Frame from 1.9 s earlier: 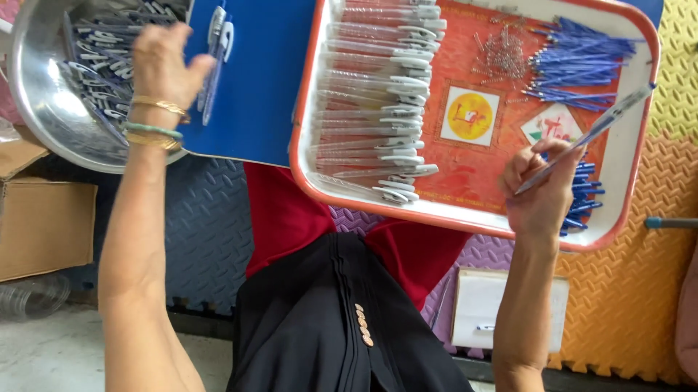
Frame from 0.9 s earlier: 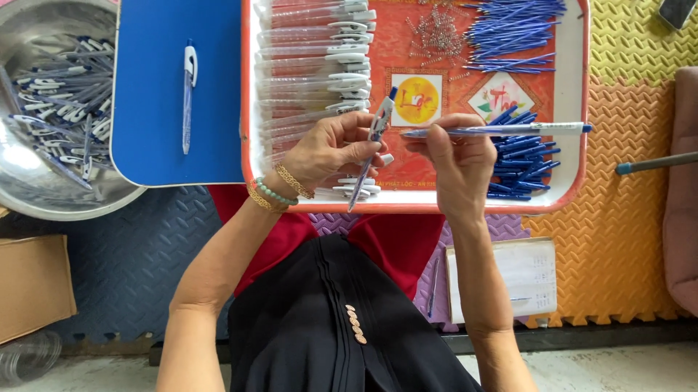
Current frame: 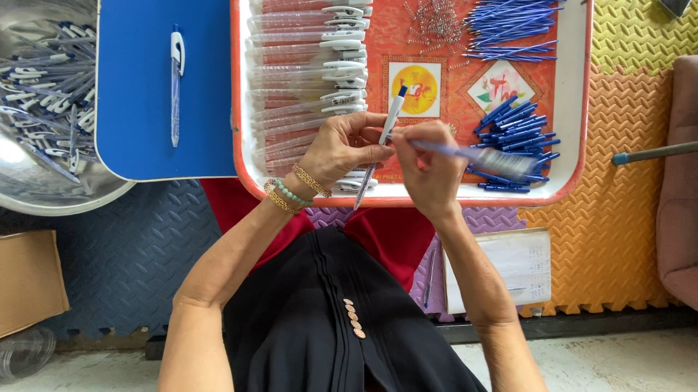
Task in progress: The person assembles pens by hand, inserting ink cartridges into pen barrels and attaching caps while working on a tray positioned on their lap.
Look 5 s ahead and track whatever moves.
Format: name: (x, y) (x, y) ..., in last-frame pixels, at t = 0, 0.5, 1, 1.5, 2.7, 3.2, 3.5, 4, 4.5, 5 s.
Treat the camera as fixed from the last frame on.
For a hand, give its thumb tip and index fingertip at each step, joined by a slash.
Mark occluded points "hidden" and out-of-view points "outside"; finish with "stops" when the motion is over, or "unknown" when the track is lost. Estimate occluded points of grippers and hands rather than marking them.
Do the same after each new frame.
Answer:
blue and white retractable pen: (474, 156) (480, 72) (579, 44) (613, 74) (581, 49) (622, 51) (583, 100) (503, 150) (448, 138) (440, 142)
clear pen with white clip: (380, 148) (386, 150) (379, 149) (397, 70) hidden (318, 184) hidden hidden hidden hidden
clear pen with white clip: (176, 87) (176, 87) (176, 87) (176, 87) (176, 87) (176, 87) (183, 84) (222, 93) (344, 156) (353, 158)
dark blue pen plunger: (402, 91) (428, 100) (519, 60) hidden hidden hidden hidden hidden hidden hidden
dark blue pen plunger: hidden hidden hidden hidden hidden hidden hidden (200, 15) (357, 95) (365, 100)
left hand: (398, 152)/(398, 118) (400, 154)/(414, 127) (393, 156)/(405, 128) (414, 78)/(428, 71) unknown
right hand: (397, 134)/(403, 135) (440, 89)/(423, 90) (563, 35)/(540, 52) (559, 98)/(543, 92) (552, 46)/(542, 52) (608, 47)/(571, 57) (576, 110)/(527, 115) (433, 152)/(432, 144) (375, 140)/(381, 136) (366, 143)/(371, 141)

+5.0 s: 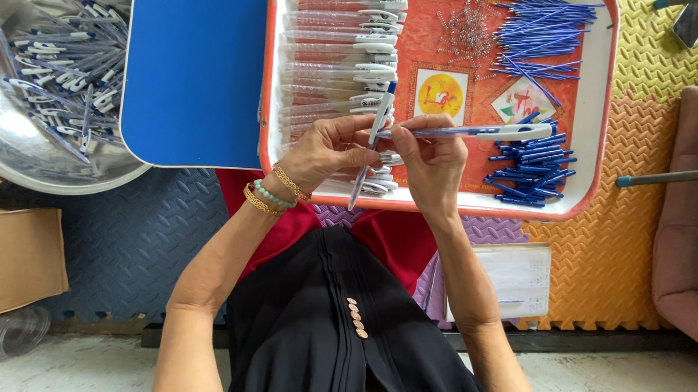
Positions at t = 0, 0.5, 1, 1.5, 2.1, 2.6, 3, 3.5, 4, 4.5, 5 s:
blue and white retractable pen: (464, 132) (411, 208) (477, 79) (576, 37) (618, 65) (633, 83) (588, 45) (592, 61) (566, 39) (555, 40) (541, 36)
clear pen with white clip: (372, 145) (373, 149) (381, 164) (386, 182) (402, 193) (414, 166) (389, 162) (369, 95) (362, 94) (354, 94) (320, 130)
dark blue pen plunger: (392, 87) (395, 90) (419, 107) (485, 91) (531, 109) hidden hidden hidden hidden hidden hidden
thin blue ink refill: hidden hidden hidden (447, 119) (477, 133) (494, 102) (538, 56) hidden hidden hidden hidden
left hand: (382, 158)/(390, 117) (384, 153)/(389, 121) (395, 168)/(413, 118) (399, 186)/(429, 126) (412, 197)/(450, 145) (427, 168)/(459, 116) (407, 163)/(430, 108) (388, 95)/(383, 101) (422, 17)/(424, 20) (370, 96)/(376, 83) (320, 133)/(332, 127)
right hand: (390, 129)/(395, 127) (379, 152)/(378, 157) (431, 96)/(418, 98) (526, 59)/(508, 76) (583, 81)/(563, 94) (577, 112)/(564, 100) (562, 43)/(553, 51) (591, 53)/(568, 52) (546, 56)/(527, 67) (542, 71)/(520, 87) (521, 73)/(496, 85)

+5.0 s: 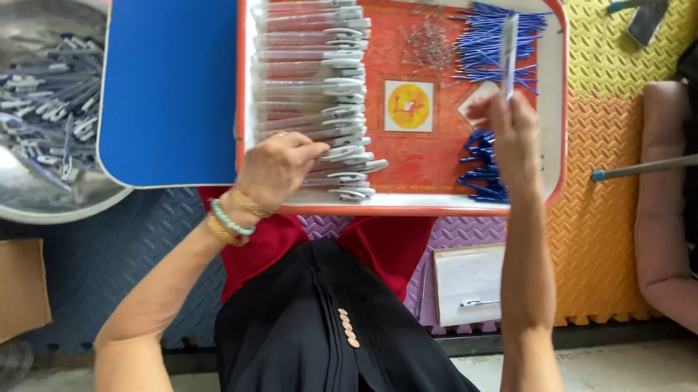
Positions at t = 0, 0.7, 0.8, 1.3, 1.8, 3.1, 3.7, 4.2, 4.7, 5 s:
blue and white retractable pen: (509, 62) (522, 200) (543, 241) (555, 228) (545, 194) (502, 158) (511, 158) (514, 147) (506, 145) (505, 143)
bunch of blue and white pens: hidden hidden hidden hidden (124, 115) (120, 140) (100, 154) (57, 98) (242, 54) (278, 54)
clear pen with white clip: hidden hidden hidden hidden hidden hidden hidden hidden (277, 138) (284, 151)
left hand: (311, 158)/(322, 153) (313, 112)/(320, 80) (248, 83)/(239, 50) (183, 61)/(188, 74) (139, 96)/(110, 150) (145, 161)/(120, 173) (129, 179)/(107, 189) (108, 140)/(91, 141) (244, 87)/(228, 69) (293, 84)/(244, 21)
right hand: (495, 95)/(474, 107) (489, 228)/(488, 208) (515, 254)/(511, 237) (525, 240)/(514, 225) (519, 212)/(505, 198) (484, 177)/(477, 167) (492, 176)/(485, 166) (491, 168)/(483, 160) (482, 167)/(476, 155) (482, 166)/(476, 154)

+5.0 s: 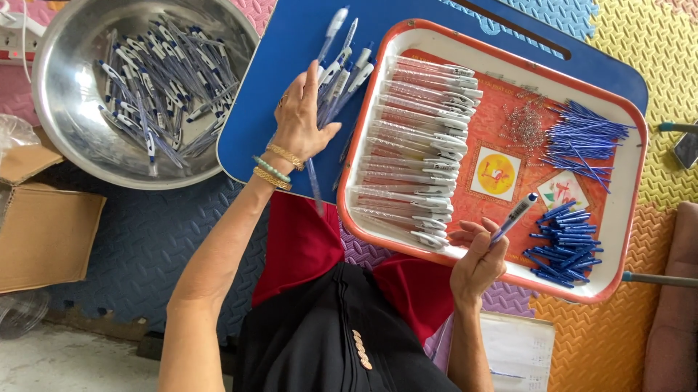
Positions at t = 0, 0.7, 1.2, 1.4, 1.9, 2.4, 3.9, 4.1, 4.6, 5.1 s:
blue and white retractable pen: (513, 220) (506, 225) (515, 232) (521, 237) (505, 222) (505, 221) (570, 150) (583, 155) (629, 187) (596, 189)
bunch of blue and white pens: (333, 93) (307, 88) stops
clear pen with white clip: (312, 174) (315, 173) (340, 192) (386, 189) (416, 200) (416, 203) (424, 248) (423, 252) (420, 243) (425, 238)
dark blue pen plunger: hidden hidden (356, 144) (410, 138) (440, 155) (444, 161) (501, 184) (511, 187) (562, 207) hidden
thin blue ink refill: hidden hidden hidden hidden hidden hidden (473, 205) (478, 210) (478, 200) (485, 195)
left hand: (336, 119)/(311, 58) (315, 201)/(309, 174) (340, 215)/(343, 167) (386, 205)/(399, 174) (417, 207)/(432, 182) (422, 214)/(435, 181) (431, 254)/(465, 204) (431, 255)/(463, 211) (431, 246)/(461, 204) (436, 240)/(464, 199)
right hand: (487, 235)/(485, 222) (485, 236)/(477, 226) (486, 228)/(474, 230) (474, 219)/(468, 219) (447, 198)/(457, 199) (451, 196)/(458, 198) (540, 162)/(522, 169) (548, 167)/(532, 172) (595, 198)/(582, 202) (558, 206)/(545, 204)

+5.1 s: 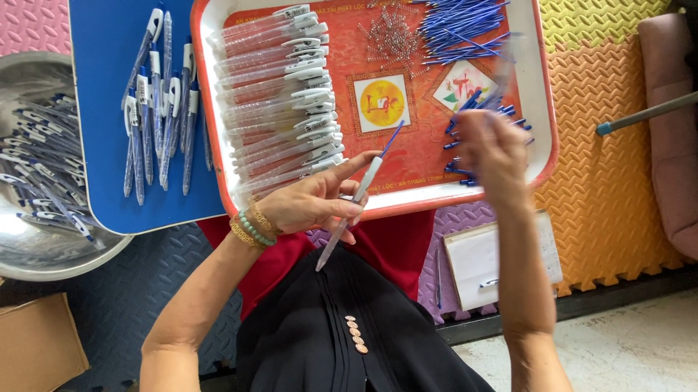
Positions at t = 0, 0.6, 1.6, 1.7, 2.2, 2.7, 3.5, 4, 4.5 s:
blue and white retractable pen: (504, 78) (541, 4) (540, 21) (534, 22) (460, 73) (460, 94) (413, 125) (410, 126) (395, 184)
clear pen with white clip: (349, 213) (351, 124) (295, 188) (294, 187) hidden hidden hidden hidden hidden
clear pen with white clip: hidden hidden hidden hidden (176, 120) (178, 122) (303, 146) (319, 151) (326, 150)
thin blue ink refill: (389, 142) (471, 29) hidden hidden hidden hidden hidden hidden hidden
dark blue pen plunger: hidden hidden hidden hidden hidden hidden (307, 82) (331, 92) (337, 89)
left hand: (358, 212)/(375, 154) (365, 113)/(382, 80) (307, 197)/(305, 174) (305, 198)/(297, 161) (244, 175)/(232, 146) (180, 146)/(178, 136) (310, 153)/(319, 120) (326, 159)/(334, 124) (340, 149)/(341, 124)
right hand: (475, 114)/(462, 118) (515, 5)/(509, 12) (521, 21)/(509, 21) (508, 31)/(495, 31) (438, 93)/(420, 90) (451, 96)/(425, 118) (351, 133)/(358, 126) (347, 130)/(353, 126) (338, 143)/(340, 146)

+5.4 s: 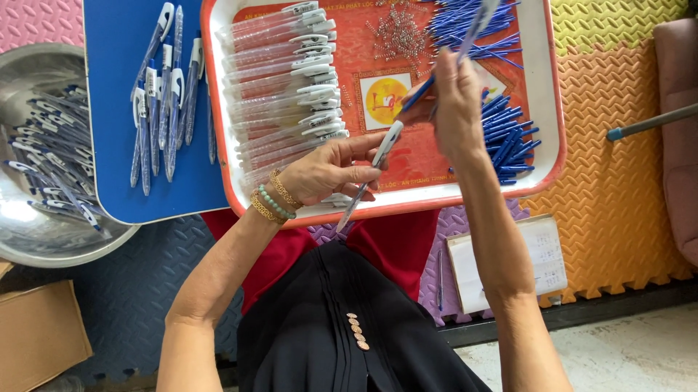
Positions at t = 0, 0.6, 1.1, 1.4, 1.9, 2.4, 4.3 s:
blue and white retractable pen: (469, 41) (527, 86) (505, 116) (494, 106) (467, 77) (483, 74) (544, 52)
clear pen with white clip: (369, 176) (376, 166) (384, 139) (385, 132) (380, 79) (346, 59) hidden
left hand: (377, 176)/(398, 139) (382, 159)/(394, 131) (388, 139)/(399, 109) (391, 134)/(402, 103) (396, 83)/(384, 77) (357, 57)/(360, 62) (158, 61)/(150, 58)
right hand: (441, 59)/(437, 76) (517, 105)/(515, 118) (458, 112)/(446, 119) (466, 104)/(447, 115) (444, 79)/(419, 74) (449, 83)/(444, 89) (504, 78)/(481, 82)

